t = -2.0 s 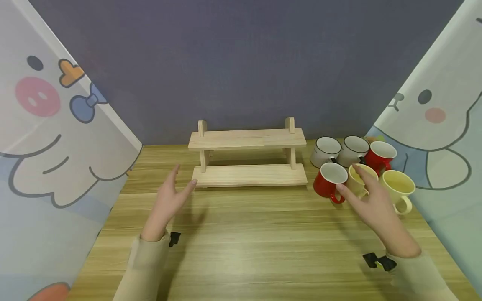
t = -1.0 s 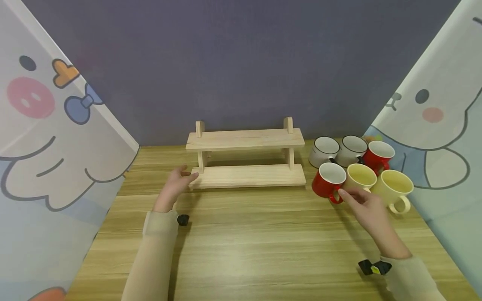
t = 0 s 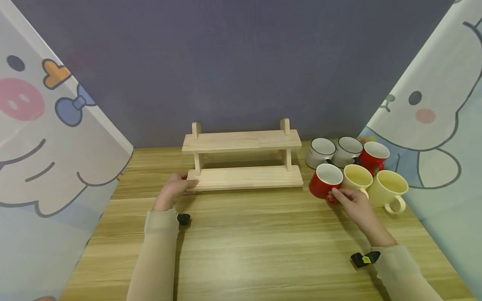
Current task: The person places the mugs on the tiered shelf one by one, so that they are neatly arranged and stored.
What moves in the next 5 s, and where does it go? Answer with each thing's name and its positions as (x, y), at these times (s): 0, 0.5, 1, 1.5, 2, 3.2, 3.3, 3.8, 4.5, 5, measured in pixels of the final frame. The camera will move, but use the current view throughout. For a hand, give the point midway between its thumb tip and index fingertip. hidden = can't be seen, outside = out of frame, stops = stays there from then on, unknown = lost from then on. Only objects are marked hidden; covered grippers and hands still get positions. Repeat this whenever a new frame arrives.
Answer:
red mug with white interior: (325, 181) (325, 180) (327, 176) (315, 157) (292, 135) (274, 126) stops
right hand: (336, 194) (333, 195) (336, 191) (324, 172) (297, 147) (273, 130) (272, 130) (277, 131) (310, 142) (338, 156)

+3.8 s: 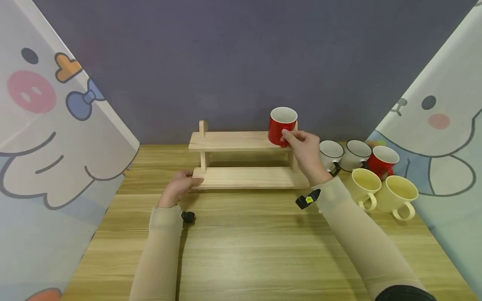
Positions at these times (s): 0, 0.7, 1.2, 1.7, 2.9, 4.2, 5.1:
pale yellow mug: (362, 186) (362, 186) (362, 186) (362, 186) (364, 186) (352, 180) (304, 173)
right hand: (285, 132) (319, 144) (347, 158) (373, 175) (373, 200) (359, 194) (314, 190)

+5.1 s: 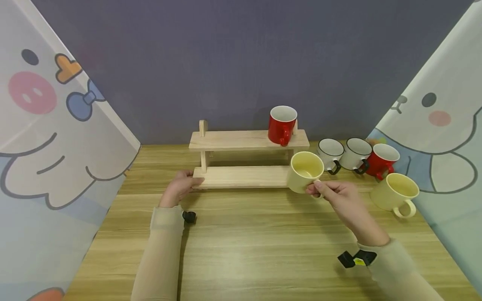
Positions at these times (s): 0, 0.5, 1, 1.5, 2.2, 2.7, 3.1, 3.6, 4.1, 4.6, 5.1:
pale yellow mug: (304, 171) (273, 164) (254, 145) (252, 126) stops
right hand: (314, 188) (280, 178) (254, 155) (245, 133) (240, 129) (242, 131) (250, 135) (271, 142) (302, 148) (333, 159) (360, 167)

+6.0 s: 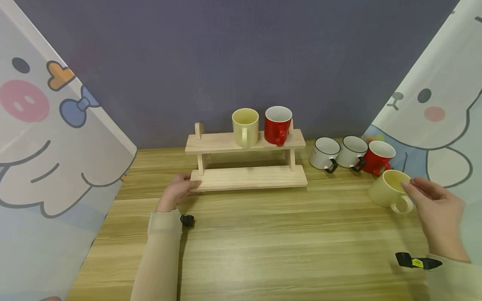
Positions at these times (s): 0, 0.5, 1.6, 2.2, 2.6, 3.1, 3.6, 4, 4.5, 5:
pale yellow mug: (390, 188) (390, 188) (389, 189) (380, 182) (364, 175) (336, 172) (305, 173) (277, 174) (239, 172) (216, 152)
right hand: (416, 182) (415, 201) (403, 202) (395, 198) (380, 193) (350, 188) (319, 189) (291, 189) (249, 185) (217, 165)

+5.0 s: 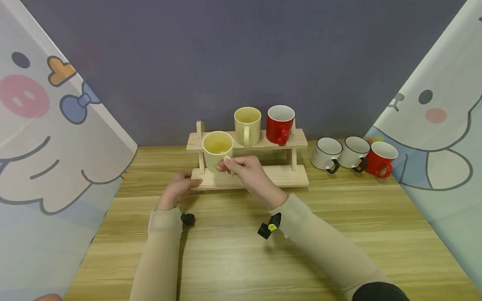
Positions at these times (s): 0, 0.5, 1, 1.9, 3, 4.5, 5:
pale yellow mug: (218, 151) (212, 132) (213, 127) stops
right hand: (218, 164) (205, 141) (204, 133) (201, 136) (222, 150) (312, 152) (331, 150)

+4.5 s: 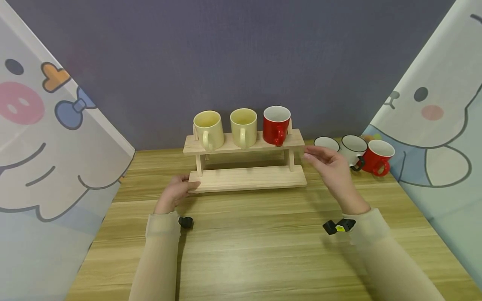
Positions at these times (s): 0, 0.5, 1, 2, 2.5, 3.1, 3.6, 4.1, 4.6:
white mug with black rim and handle: (325, 145) (325, 145) (325, 145) (323, 153) (323, 153) (325, 151) (325, 152) (313, 158) (291, 166)
right hand: (308, 152) (328, 150) (340, 153) (331, 160) (329, 160) (328, 160) (327, 163) (317, 172) (297, 180)

